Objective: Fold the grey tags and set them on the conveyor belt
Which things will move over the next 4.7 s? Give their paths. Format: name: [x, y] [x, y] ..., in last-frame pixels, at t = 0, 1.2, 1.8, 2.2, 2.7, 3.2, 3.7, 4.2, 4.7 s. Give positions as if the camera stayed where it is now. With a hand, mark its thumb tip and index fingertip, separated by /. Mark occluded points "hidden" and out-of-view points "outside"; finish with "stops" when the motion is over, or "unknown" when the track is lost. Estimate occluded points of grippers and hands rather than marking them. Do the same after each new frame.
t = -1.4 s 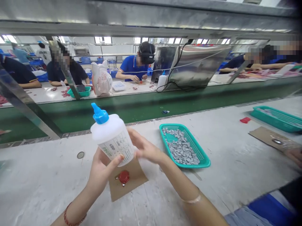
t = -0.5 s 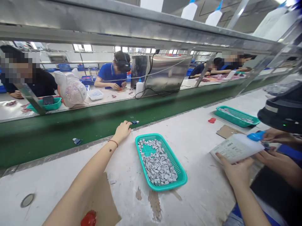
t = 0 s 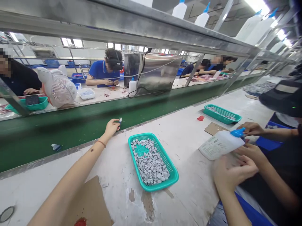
blue and grey plastic part: [119, 121] outside outside [31, 225] [39, 220] [45, 216] [49, 213] [51, 221] [54, 218]
small grey tag: hidden [136, 151] [87, 216] [86, 224] [86, 224] outside outside [43, 225] outside
left hand: [118, 124]/[121, 122] [37, 224]/[45, 215] [34, 225]/[43, 217] [40, 223]/[45, 215] [40, 223]/[44, 216] [40, 223]/[44, 216] [37, 225]/[44, 216] outside outside
right hand: [219, 155]/[236, 154] [135, 154]/[138, 153] [86, 219]/[87, 214] [90, 225]/outside outside/[86, 225] outside outside outside/[49, 217] outside

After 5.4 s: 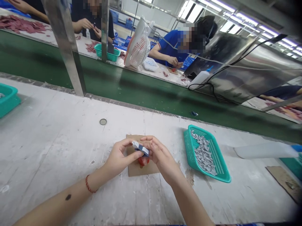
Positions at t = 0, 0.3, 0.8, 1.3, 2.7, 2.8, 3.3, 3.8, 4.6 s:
blue and grey plastic part: [141, 148] [136, 146] [129, 111] hidden [92, 89] stops
blue and grey plastic part: [195, 114] [195, 114] [195, 114] [195, 114] [156, 131] [149, 134] [140, 137] [137, 138] [134, 140]
small grey tag: hidden hidden hidden hidden hidden hidden [161, 150] [148, 159] [147, 160]
left hand: [143, 151]/[142, 150] [147, 150]/[145, 148] [145, 111]/[143, 109] unknown
right hand: [148, 141]/[140, 142] [147, 141]/[140, 141] [198, 136]/[189, 134] [203, 148]/[197, 146] [199, 148]/[195, 148] [201, 146]/[198, 146] [164, 150]/[158, 149] [151, 157]/[147, 162] [150, 160]/[147, 167]

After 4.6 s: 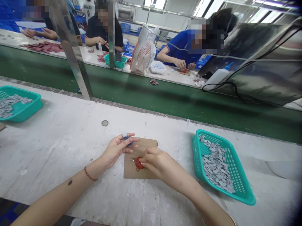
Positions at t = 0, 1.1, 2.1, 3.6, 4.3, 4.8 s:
blue and grey plastic part: [126, 139] [135, 151] [139, 156] hidden [186, 103] [183, 97]
small grey tag: [141, 161] [142, 154] [143, 159] hidden hidden hidden
left hand: [132, 138]/[134, 136] [140, 155]/[139, 153] [142, 160]/[142, 154] [136, 122]/[134, 119] [140, 104]/[136, 103] [133, 103]/[131, 104]
right hand: [143, 161]/[140, 169] [143, 154]/[139, 154] [143, 157]/[146, 158] [213, 151]/[205, 150] [207, 154]/[207, 151] [224, 148]/[215, 144]

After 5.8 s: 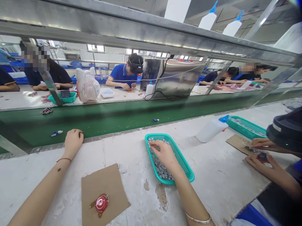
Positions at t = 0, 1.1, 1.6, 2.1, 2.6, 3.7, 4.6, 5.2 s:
blue and grey plastic part: [156, 120] [151, 120] [123, 143] [66, 176] [58, 186] [61, 189] [58, 194] [57, 194]
small grey tag: [149, 143] [151, 146] [149, 144] [144, 142] [94, 197] [89, 202] [82, 182] [81, 184]
left hand: [81, 134]/[83, 133] [150, 121]/[150, 122] [117, 148]/[121, 141] [79, 170]/[81, 166] [79, 180]/[83, 174] [83, 183]/[85, 180] [83, 186]/[82, 184] [82, 185]/[82, 184]
right hand: [152, 146]/[147, 143] [153, 147]/[149, 145] [150, 146]/[148, 144] [144, 143]/[145, 140] [96, 195]/[92, 200] [91, 200]/[88, 207] [81, 183]/[83, 180] [80, 186]/[83, 184]

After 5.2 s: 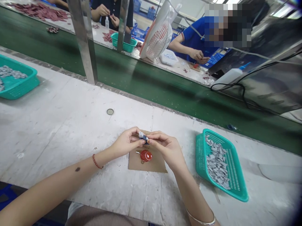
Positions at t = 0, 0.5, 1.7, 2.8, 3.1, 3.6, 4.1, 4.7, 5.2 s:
blue and grey plastic part: [143, 137] [147, 141] [150, 150] [98, 122] [88, 117] stops
blue and grey plastic part: [232, 127] [232, 127] [232, 127] [232, 127] [232, 127] [218, 118] [212, 115] [157, 133] [148, 133]
small grey tag: [147, 139] [151, 143] [158, 155] hidden hidden hidden hidden hidden hidden
small grey tag: hidden hidden hidden hidden hidden [240, 158] [246, 154] [156, 156] [149, 158]
left hand: [148, 140]/[143, 138] [150, 144]/[147, 141] [156, 150]/[154, 147] [132, 115]/[130, 108] [182, 117]/[182, 116] [201, 118]/[202, 117] [186, 110]/[189, 113] [146, 132]/[142, 129] [145, 134]/[142, 131]
right hand: [148, 140]/[148, 139] [151, 145]/[153, 144] [174, 145]/[159, 138] [219, 158]/[217, 160] [231, 157]/[224, 154] [245, 159]/[236, 156] [252, 156]/[244, 151] [159, 157]/[152, 159] [154, 156]/[147, 164]

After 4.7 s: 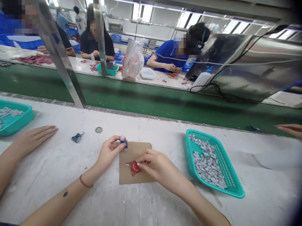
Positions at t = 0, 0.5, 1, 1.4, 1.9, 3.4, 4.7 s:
blue and grey plastic part: [124, 142] [119, 143] [120, 146] [123, 150] [122, 150] [174, 156] [109, 103]
small grey tag: [138, 163] [134, 167] [134, 161] [135, 149] [132, 151] [156, 153] hidden
left hand: [126, 143]/[124, 140] [126, 145]/[124, 142] [128, 148]/[128, 145] [130, 152]/[130, 150] [131, 152]/[129, 151] [159, 154]/[156, 153] [156, 183]/[156, 167]
right hand: [140, 164]/[135, 167] [138, 165]/[133, 173] [136, 159]/[133, 161] [136, 150]/[135, 148] [132, 151]/[130, 150] [164, 147]/[151, 145] unknown

